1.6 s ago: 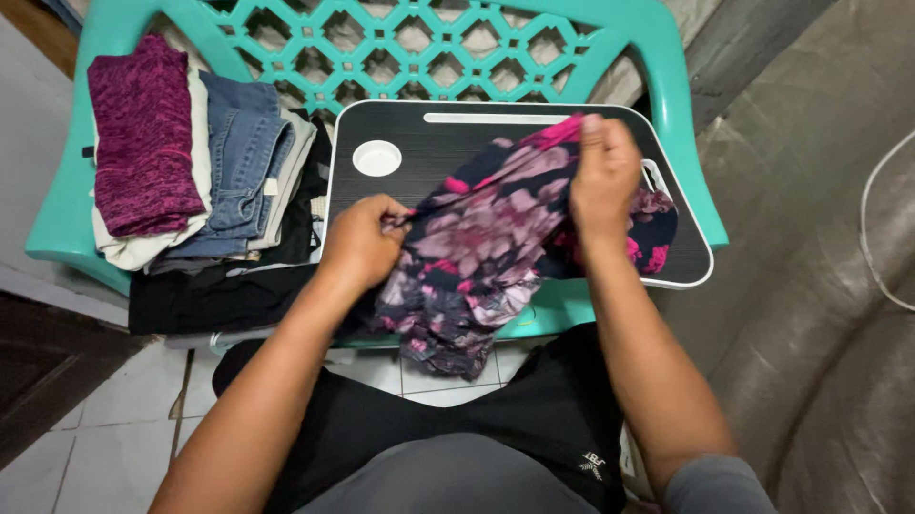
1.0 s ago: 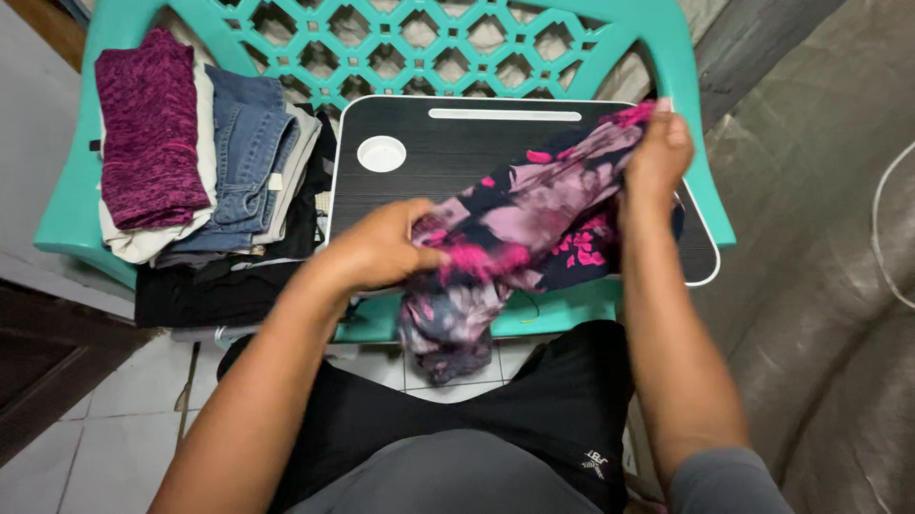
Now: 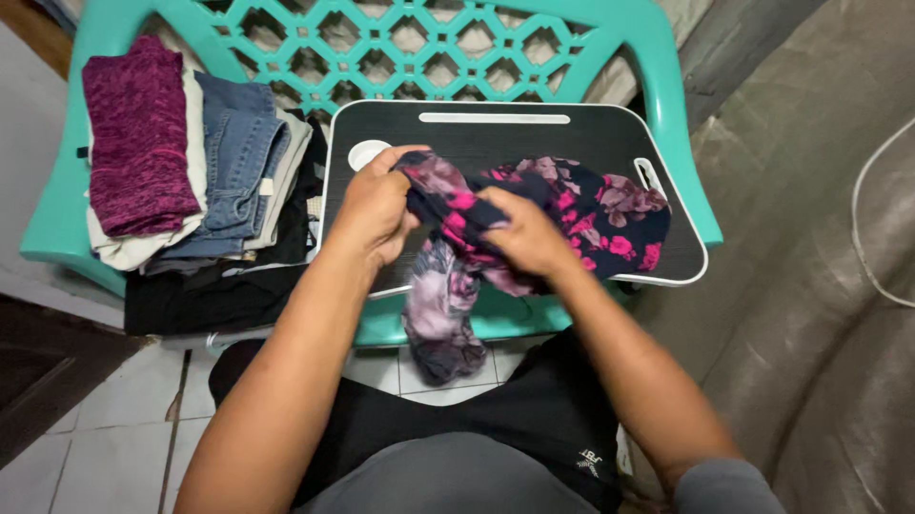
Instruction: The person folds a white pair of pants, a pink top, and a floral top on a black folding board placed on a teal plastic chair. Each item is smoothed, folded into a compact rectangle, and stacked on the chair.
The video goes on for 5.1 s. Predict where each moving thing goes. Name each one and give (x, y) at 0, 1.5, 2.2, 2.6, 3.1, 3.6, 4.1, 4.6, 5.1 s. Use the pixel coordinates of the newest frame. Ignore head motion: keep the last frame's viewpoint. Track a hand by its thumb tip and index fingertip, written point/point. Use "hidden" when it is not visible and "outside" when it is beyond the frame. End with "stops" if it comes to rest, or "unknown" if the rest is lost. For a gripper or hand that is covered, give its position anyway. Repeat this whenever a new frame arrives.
left hand: (423, 174)/(431, 158) (426, 190)/(434, 177) (455, 155)/(469, 161) (449, 193)/(452, 193) (452, 178)/(447, 176) (457, 196)/(448, 178) (449, 194)/(454, 168) (441, 185)/(446, 164) (443, 192)/(465, 174)
right hand: (488, 235)/(476, 205) (532, 178)/(523, 166) (492, 207)/(520, 139) (511, 183)/(501, 165) (502, 199)/(496, 175) (483, 221)/(489, 184) (493, 223)/(499, 187) (495, 236)/(490, 206) (525, 191)/(518, 163)

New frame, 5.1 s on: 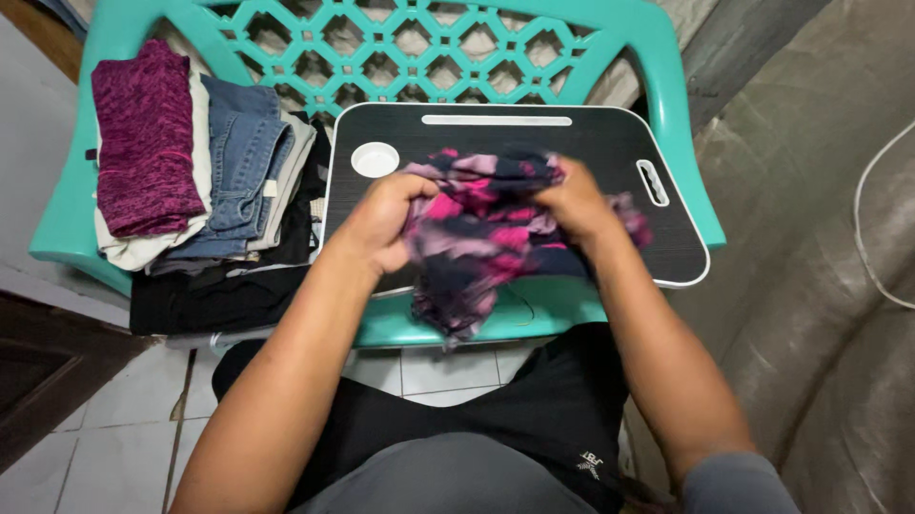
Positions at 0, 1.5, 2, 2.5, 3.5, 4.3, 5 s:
navy and pink floral top: (483, 228) (490, 236) (457, 211) (491, 211) (473, 235) (467, 238) (478, 230)
left hand: (435, 192)/(458, 174) (448, 192)/(436, 172) (399, 134)/(421, 117) (460, 196)/(441, 166) (445, 152)/(462, 152) (433, 159)/(452, 161) (469, 210)/(470, 190)
right hand: (519, 191)/(511, 163) (507, 197)/(517, 170) (495, 219)/(483, 204) (534, 115)/(536, 109) (471, 189)/(473, 183) (473, 201)/(496, 200) (521, 152)/(510, 136)

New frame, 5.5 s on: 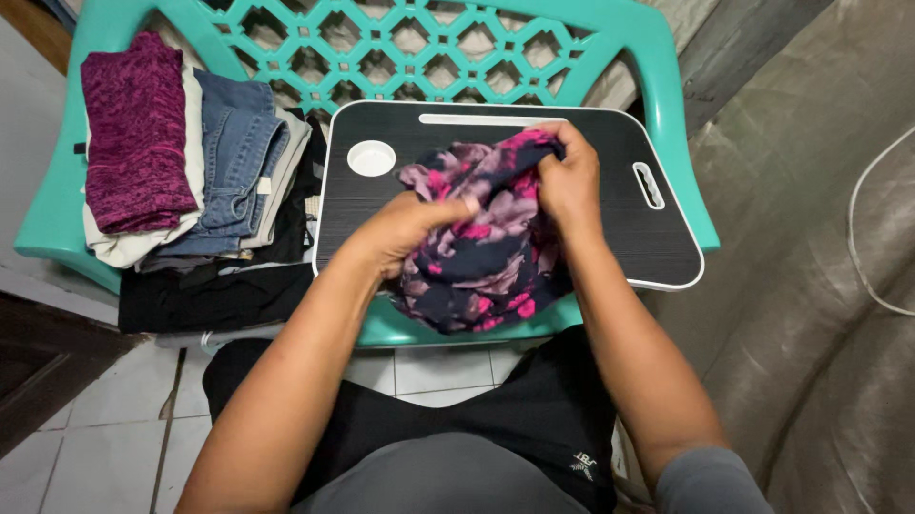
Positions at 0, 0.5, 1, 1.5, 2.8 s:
left hand: (463, 203)/(476, 197) (443, 166)/(471, 166) (471, 208)/(484, 193) (442, 162)/(465, 159) (458, 181)/(476, 172)
right hand: (538, 150)/(528, 133) (526, 163)/(539, 132) (521, 157)/(515, 143) (481, 208)/(496, 174) (495, 186)/(494, 184)

